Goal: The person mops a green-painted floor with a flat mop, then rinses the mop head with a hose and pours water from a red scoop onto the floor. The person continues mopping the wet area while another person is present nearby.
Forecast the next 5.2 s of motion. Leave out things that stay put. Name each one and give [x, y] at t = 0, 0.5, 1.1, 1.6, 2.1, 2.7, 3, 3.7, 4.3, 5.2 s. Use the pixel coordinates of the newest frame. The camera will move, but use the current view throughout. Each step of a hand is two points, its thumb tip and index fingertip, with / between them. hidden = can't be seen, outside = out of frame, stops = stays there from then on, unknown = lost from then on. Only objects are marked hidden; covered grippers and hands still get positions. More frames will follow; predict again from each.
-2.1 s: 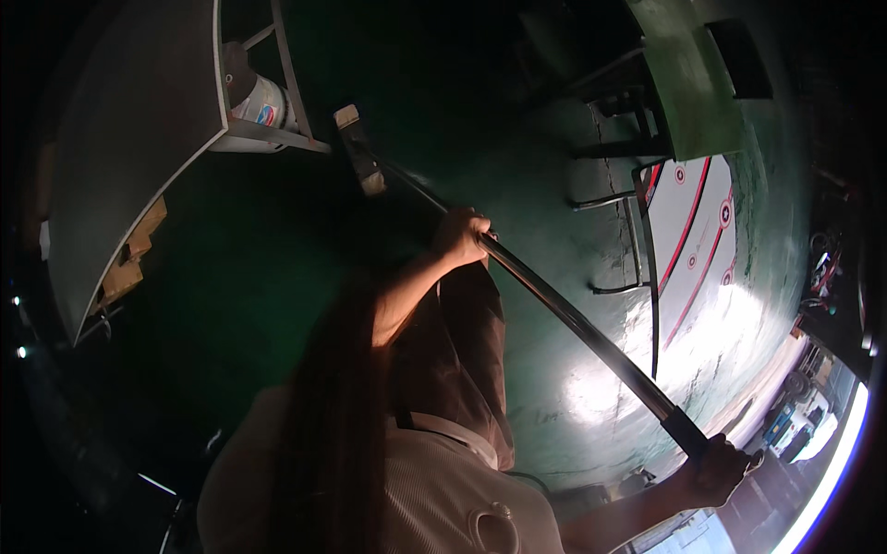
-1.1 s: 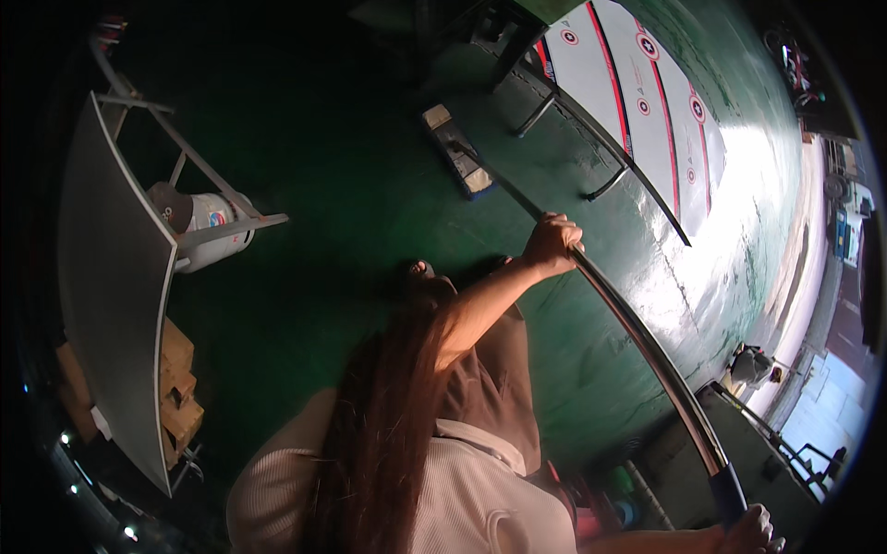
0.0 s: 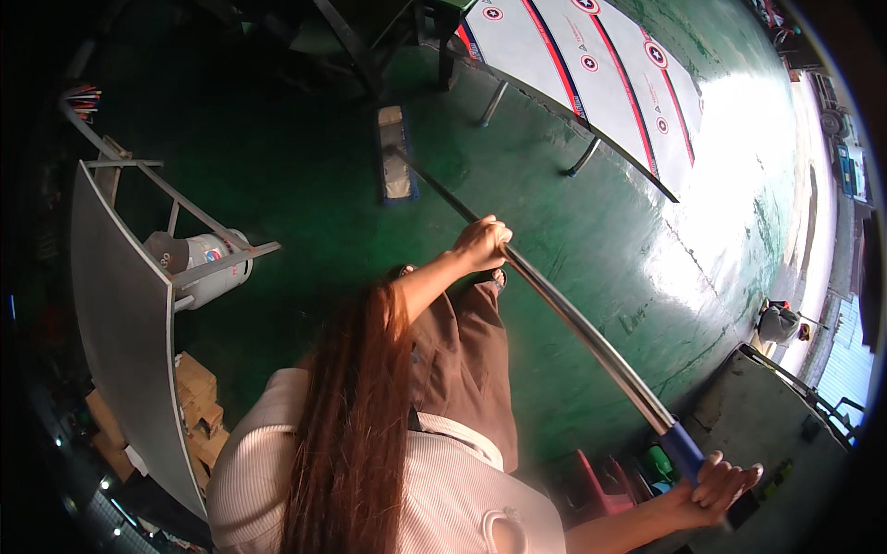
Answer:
flat mop with metal handle and blue grip: [514, 258] [525, 285] [527, 268] [580, 283] [703, 268] [676, 266] [666, 269] [627, 333] [461, 388] [675, 330]
left hand: [501, 247]/[495, 242] [500, 272]/[495, 264] [506, 255]/[505, 251] [563, 278]/[559, 271] [676, 250]/[669, 256] [641, 257]/[640, 250] [605, 238]/[607, 233] [609, 316]/[605, 313] [427, 369]/[419, 369] [671, 340]/[666, 341]
right hand: [737, 479]/[748, 468] [700, 502]/[710, 495] [574, 526]/[579, 526] [723, 509]/[719, 519] unknown

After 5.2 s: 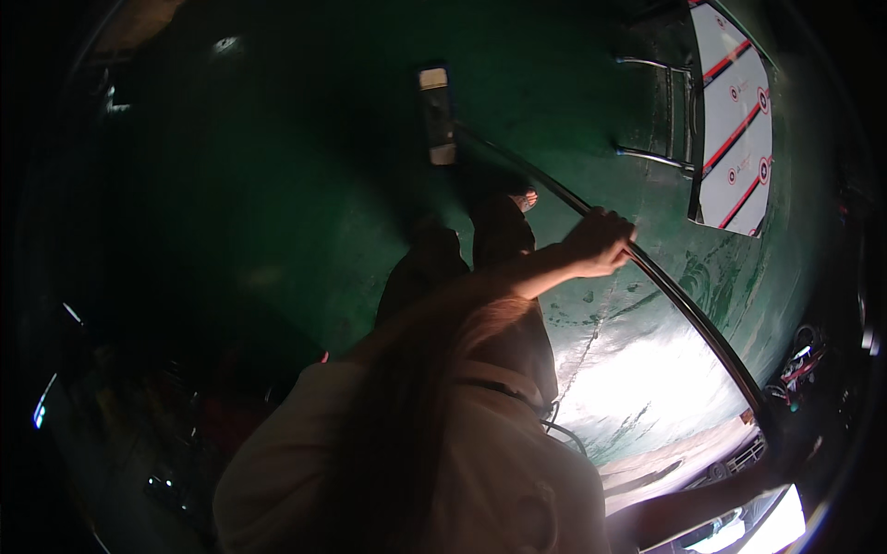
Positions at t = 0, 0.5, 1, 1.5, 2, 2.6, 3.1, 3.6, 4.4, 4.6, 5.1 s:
flat mop with metal handle and blue grip: [635, 252] [350, 252] [676, 370] [587, 385] [408, 400] [708, 394] [712, 371] [652, 434] [449, 470] [425, 470] [444, 469]
left hand: [625, 253]/[622, 243] [340, 231]/[334, 222] [670, 362]/[677, 356] [583, 373]/[580, 371] [391, 365]/[386, 357] [702, 372]/[707, 367] [707, 328]/[711, 327] [660, 410]/[657, 406] [451, 438]/[448, 437] [420, 431]/[417, 430] [439, 429]/[435, 425]
right hand: [793, 415]/[802, 410] [471, 309]/[460, 301] [732, 517]/[740, 520] [712, 496]/[726, 478] [491, 445]/[484, 442] [742, 522]/[737, 524] [709, 474]/[712, 470] [718, 535]/[720, 529] [537, 528]/[535, 522] [488, 510]/[487, 509] [525, 527]/[526, 525]

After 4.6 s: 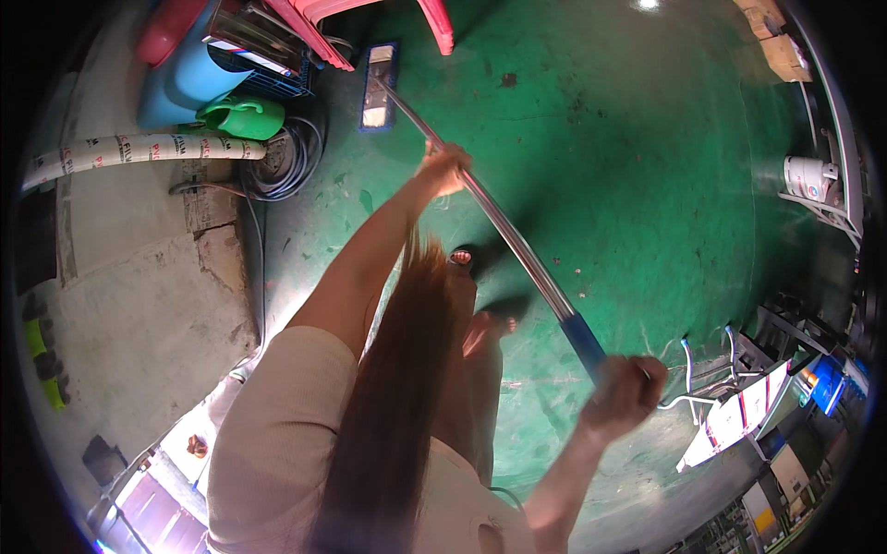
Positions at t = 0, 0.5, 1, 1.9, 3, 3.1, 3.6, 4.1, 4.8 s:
flat mop with metal handle and blue grip: [474, 188] [542, 229] [385, 228] [556, 241] [399, 344] [471, 347] [623, 399] [329, 330] [261, 376]
left hand: [464, 175]/[464, 171] [535, 209]/[535, 201] [394, 203]/[390, 200] [559, 220]/[558, 214] [397, 305]/[395, 296] [472, 309]/[469, 296] [623, 366]/[623, 357] [342, 307]/[343, 303] [287, 345]/[284, 344]
right hand: [637, 365]/[635, 362] [719, 432]/[708, 436] [508, 380]/[507, 381] [680, 519]/[684, 512] [562, 449]/[565, 446] [647, 497]/[649, 488] outside [475, 462]/[502, 452] [268, 433]/[265, 423]

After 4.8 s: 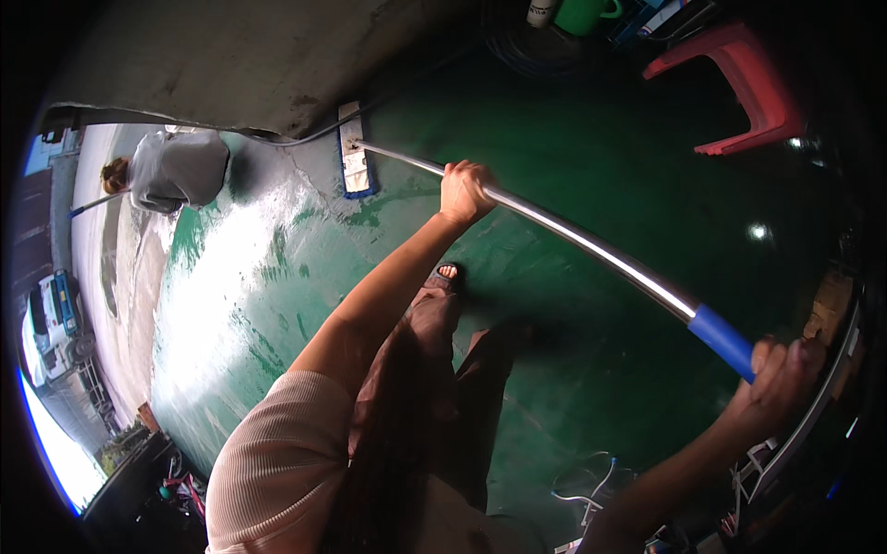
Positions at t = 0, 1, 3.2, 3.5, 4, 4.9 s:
flat mop with metal handle and blue grip: [502, 198] [405, 234] outside outside [404, 516] outside
left hand: [492, 191]/[489, 187] [415, 225]/[413, 222] outside outside [406, 475]/[410, 473] outside
right hand: [778, 360]/[784, 350] [712, 353]/[715, 347] outside outside outside unknown

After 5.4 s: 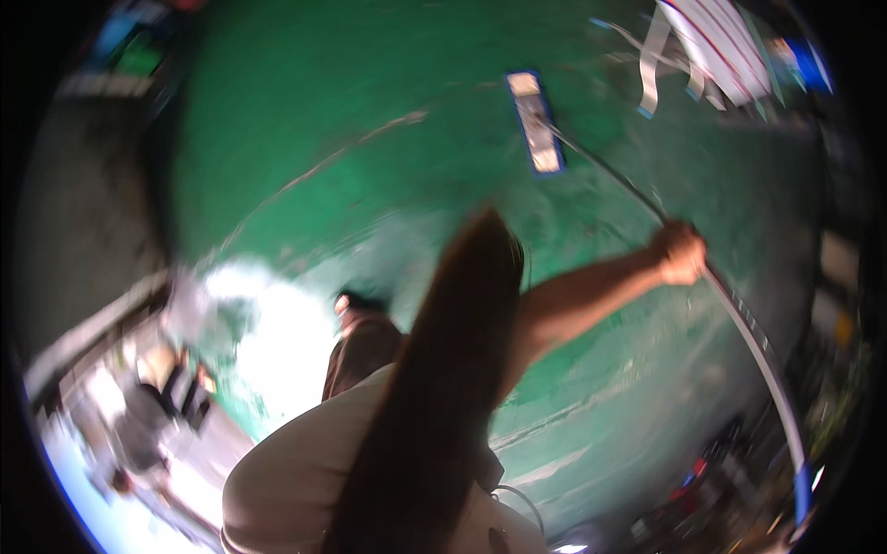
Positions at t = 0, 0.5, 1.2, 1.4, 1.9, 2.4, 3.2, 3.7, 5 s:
flat mop with metal handle and blue grip: [710, 274] [291, 295] [386, 378] [650, 423] [740, 399] [795, 345] [791, 232] [800, 231] [808, 221]
left hand: [686, 266]/[685, 262] [311, 286]/[309, 280] [390, 333]/[395, 329] [639, 367]/[626, 369] [713, 353]/[707, 345] [753, 312]/[752, 313] [761, 209]/[760, 205] [762, 197]/[762, 197] [780, 214]/[780, 210]

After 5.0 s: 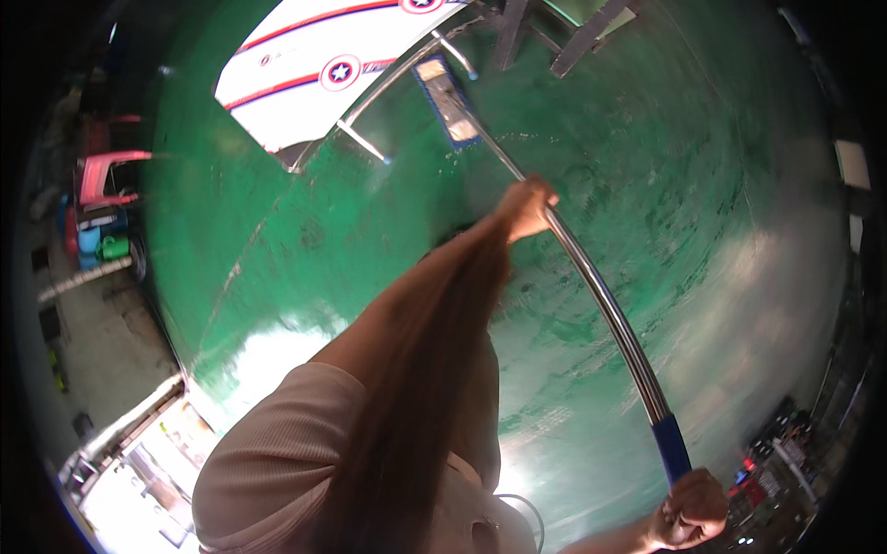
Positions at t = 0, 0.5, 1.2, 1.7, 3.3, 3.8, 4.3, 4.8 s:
flat mop with metal handle and blue grip: [557, 226] [553, 397] [402, 370] [314, 412] [179, 492] [163, 474] [174, 483] [182, 464]
left hand: [557, 216]/[553, 208] [568, 364]/[563, 354] [448, 321]/[447, 310] [342, 402]/[325, 388] unknown

